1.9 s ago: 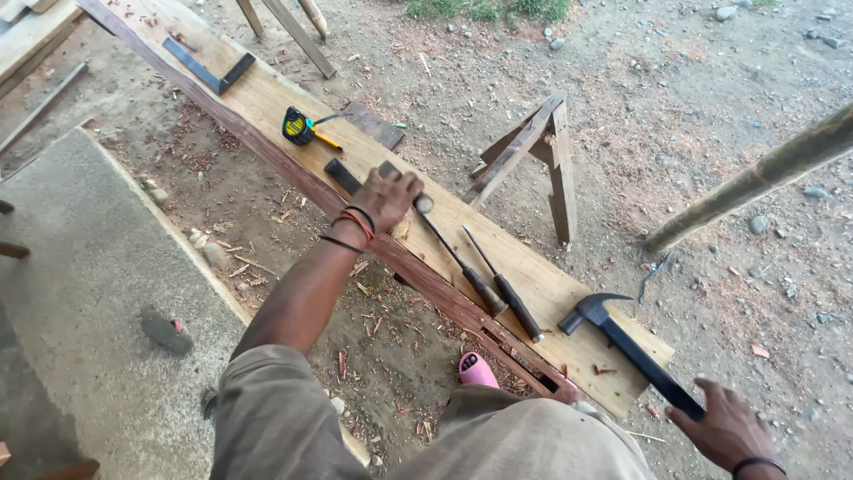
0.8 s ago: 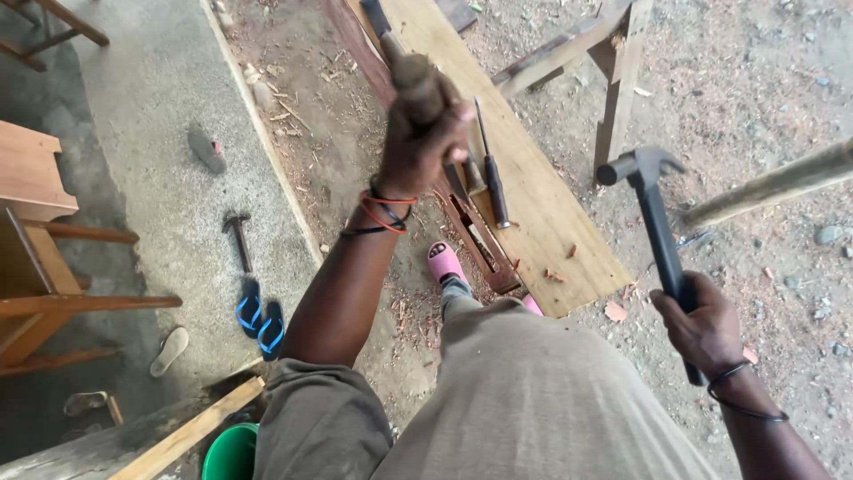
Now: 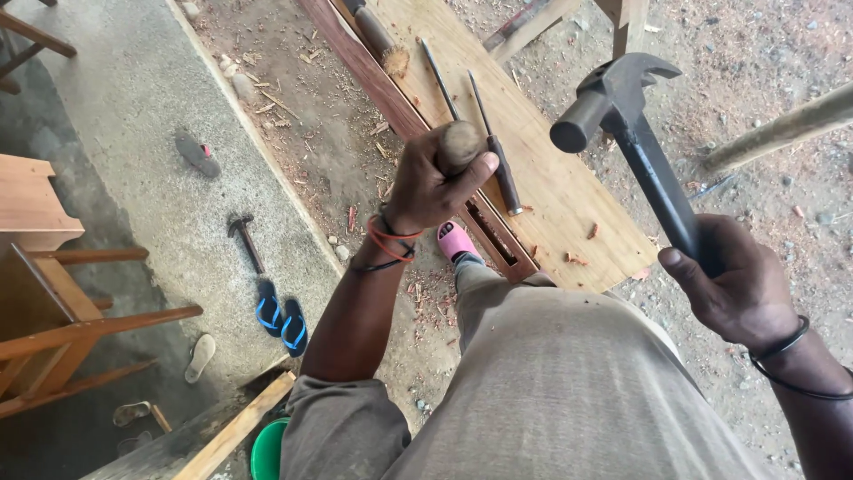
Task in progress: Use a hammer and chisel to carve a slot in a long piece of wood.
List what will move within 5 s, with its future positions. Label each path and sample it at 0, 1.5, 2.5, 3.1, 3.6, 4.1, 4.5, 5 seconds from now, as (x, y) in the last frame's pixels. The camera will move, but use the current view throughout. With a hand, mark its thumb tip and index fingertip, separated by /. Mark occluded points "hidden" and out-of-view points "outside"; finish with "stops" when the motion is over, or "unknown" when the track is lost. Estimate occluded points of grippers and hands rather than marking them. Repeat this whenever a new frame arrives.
claw hammer with black handle: (653, 173) (637, 173) (516, 182) (515, 197) (526, 186) (540, 154) (530, 172) (521, 196)
wide chisel with dark wooden handle: (460, 149) (447, 155) hidden hidden hidden (440, 164) (441, 180) (435, 175)
left hand: (491, 156)/(468, 168) (489, 154)/(476, 165) (475, 176)/(477, 161) (479, 192)/(476, 182) (455, 168)/(445, 170) (476, 158)/(468, 171) (479, 174)/(464, 158) (464, 178)/(460, 162)
right hand: (662, 261)/(684, 232) (651, 264)/(669, 235) (583, 267)/(559, 186) (589, 280)/(547, 200) (586, 272)/(567, 200) (607, 265)/(602, 174) (611, 266)/(620, 192) (591, 279)/(568, 208)

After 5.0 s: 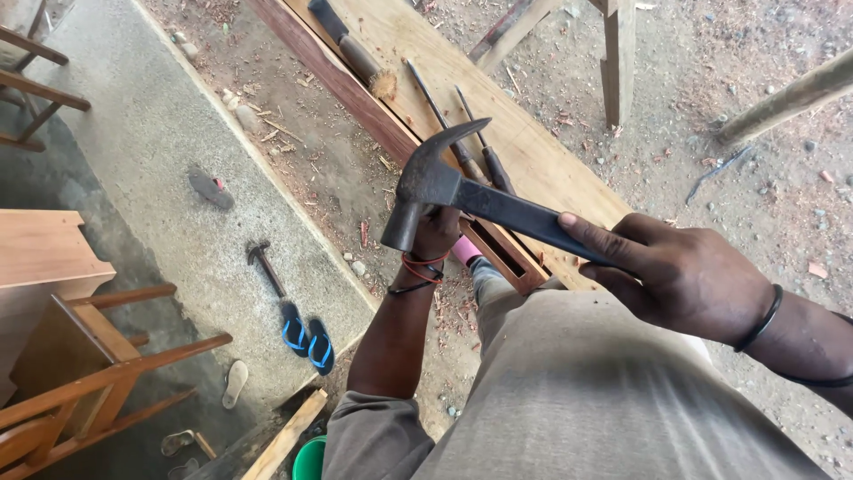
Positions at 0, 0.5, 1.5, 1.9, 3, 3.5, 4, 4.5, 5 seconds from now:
claw hammer with black handle: (509, 211) (514, 180) (507, 187) (505, 182) (532, 149) (527, 144) (502, 178) (516, 164) (512, 193)
wide chisel with dark wooden handle: (428, 195) (424, 189) (433, 190) (431, 189) (430, 181) (429, 181) (428, 187) (429, 185) (459, 209)
left hand: (458, 191)/(453, 176) (458, 184)/(451, 180) (473, 186)/(468, 170) (468, 190)/(456, 167) (472, 180)/(461, 187) (471, 179)/(463, 189) (469, 188)/(463, 191) (468, 185)/(460, 195) (492, 207)/(484, 207)
right hand: (589, 285)/(556, 219) (609, 274)/(575, 193) (596, 279)/(565, 198) (603, 281)/(586, 210) (608, 262)/(601, 173) (620, 282)/(620, 179) (593, 280)/(575, 199) (603, 275)/(598, 198) (584, 276)/(553, 201)

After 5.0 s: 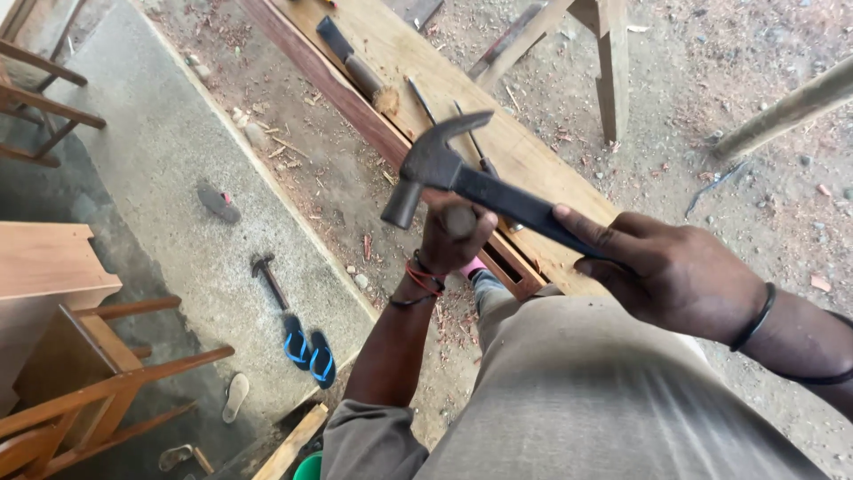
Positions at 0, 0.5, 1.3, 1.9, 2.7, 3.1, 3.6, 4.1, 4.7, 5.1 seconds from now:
claw hammer with black handle: (509, 203) (523, 166) (507, 215) (545, 168) (492, 208) (466, 227) (464, 220) (440, 223) (433, 212) (483, 222)
wide chisel with dark wooden handle: (458, 220) (434, 200) (400, 203) (371, 205) (411, 205) (414, 209) (416, 214) (421, 220) (428, 229) (433, 235)
left hand: (491, 218)/(482, 218) (470, 199)/(462, 206) (444, 179)/(437, 180) (391, 175)/(384, 187) (436, 187)/(433, 188) (447, 192)/(442, 188) (447, 195)/(426, 186) (447, 191)/(422, 187) (446, 188)/(440, 191) (467, 217)/(460, 216)
right hand: (580, 284)/(548, 210) (609, 283)/(599, 193) (574, 287)/(547, 218) (612, 250)/(604, 181) (591, 292)/(563, 211) (556, 287)/(518, 227) (557, 289)/(522, 231) (555, 290)/(511, 236) (537, 286)/(498, 228) (558, 285)/(521, 220)

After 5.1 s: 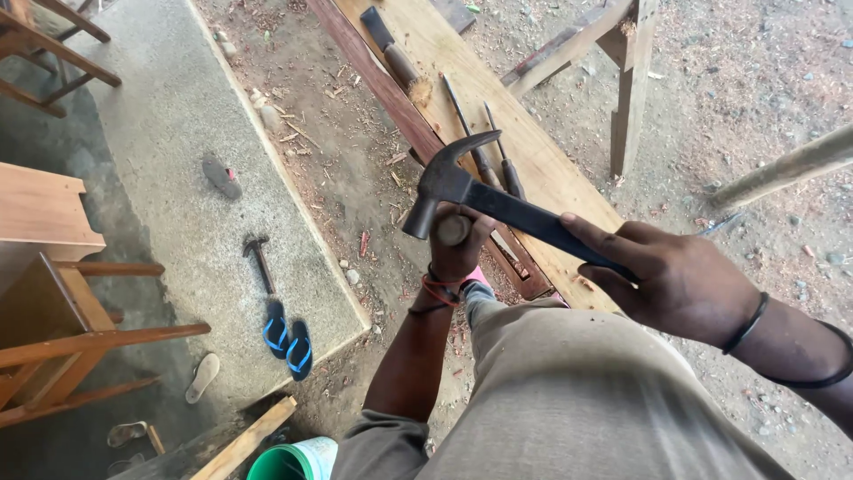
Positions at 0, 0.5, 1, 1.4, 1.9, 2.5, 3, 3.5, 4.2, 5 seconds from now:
claw hammer with black handle: (517, 213) (529, 191) (527, 174) (514, 216) (523, 185) (499, 211) (482, 208) (514, 214) (492, 196) (501, 205)
wide chisel with dark wooden handle: (453, 229) (442, 203) (442, 206) (441, 203) (440, 199) hidden hidden (437, 236) (433, 205) (448, 223)
left hand: (490, 217)/(482, 215) (470, 190)/(466, 195) (475, 194)/(473, 198) (473, 205)/(468, 192) (472, 188)/(468, 193) (471, 205)/(468, 198) (465, 195)/(461, 191) (454, 220)/(450, 227) (455, 196)/(439, 189) (475, 209)/(472, 212)
right hand: (581, 284)/(555, 216) (598, 279)/(586, 200) (610, 288)/(613, 197) (584, 293)/(549, 223) (596, 280)/(583, 198) (580, 276)/(559, 215) (572, 290)/(561, 220) (579, 289)/(557, 219) (577, 291)/(561, 204) (570, 284)/(551, 213)

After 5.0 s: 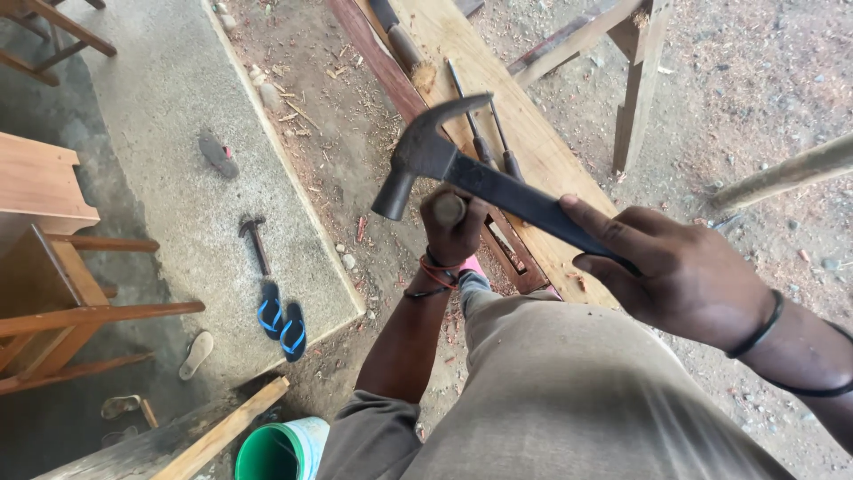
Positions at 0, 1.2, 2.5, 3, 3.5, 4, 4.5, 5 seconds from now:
claw hammer with black handle: (507, 193) (490, 200) (528, 179) (593, 135) (572, 157) (555, 176) (544, 176) (546, 169)
wide chisel with dark wooden handle: (449, 209) hidden (433, 196) (451, 145) (474, 163) (473, 169) (468, 171) (466, 170)
left hand: (477, 197)/(473, 199) (476, 189)/(476, 186) (474, 184)/(445, 175) (452, 153)/(468, 129) (511, 167)/(497, 172) (508, 170)/(500, 175) (506, 176)/(501, 167) (505, 177)/(501, 170)
right hand: (575, 278)/(559, 204) (574, 283)/(556, 210) (593, 274)/(587, 196) (659, 261)/(684, 163) (647, 281)/(656, 183) (632, 281)/(635, 194) (614, 278)/(617, 195) (616, 279)/(624, 195)

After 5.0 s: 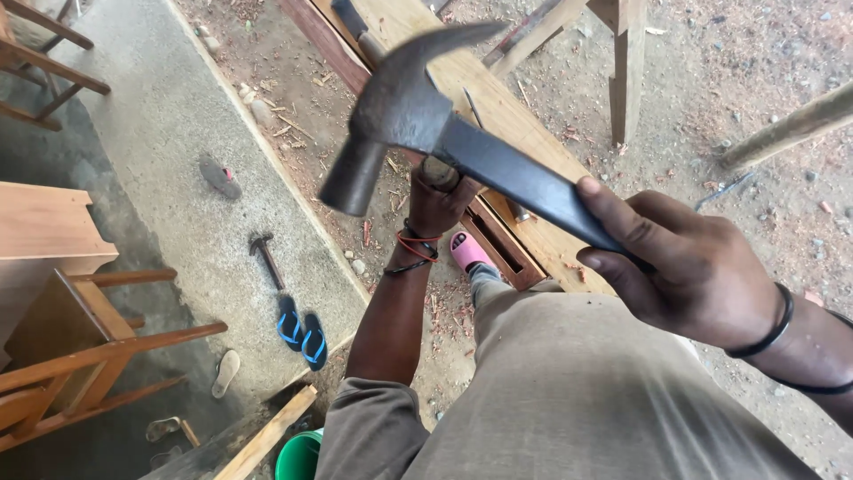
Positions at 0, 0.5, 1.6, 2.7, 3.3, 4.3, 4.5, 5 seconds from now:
claw hammer with black handle: (507, 169) (513, 185) (609, 254) (624, 252) (617, 248) (701, 391) (654, 457) (592, 477)
wide chisel with dark wooden handle: (440, 173) hidden (424, 61) (392, 17) outside stops
long narrow chisel with brown wooden handle: (454, 126) (454, 126) (454, 126) (454, 126) (462, 119) (559, 290) (558, 286) (558, 270)
left hand: (481, 176)/(477, 169) (474, 183)/(472, 167) (427, 90)/(443, 60) (423, 41)/(438, 26) (484, 156)/(487, 159) (574, 338)/(589, 327) (568, 340)/(582, 333) (562, 331)/(582, 315)
right hand: (588, 272)/(584, 188) (577, 265)/(553, 195) (613, 305)/(643, 288) (626, 298)/(659, 290) (622, 292)/(654, 282) (655, 393)/(656, 406) (635, 432)/(627, 450) (602, 453)/(591, 474)

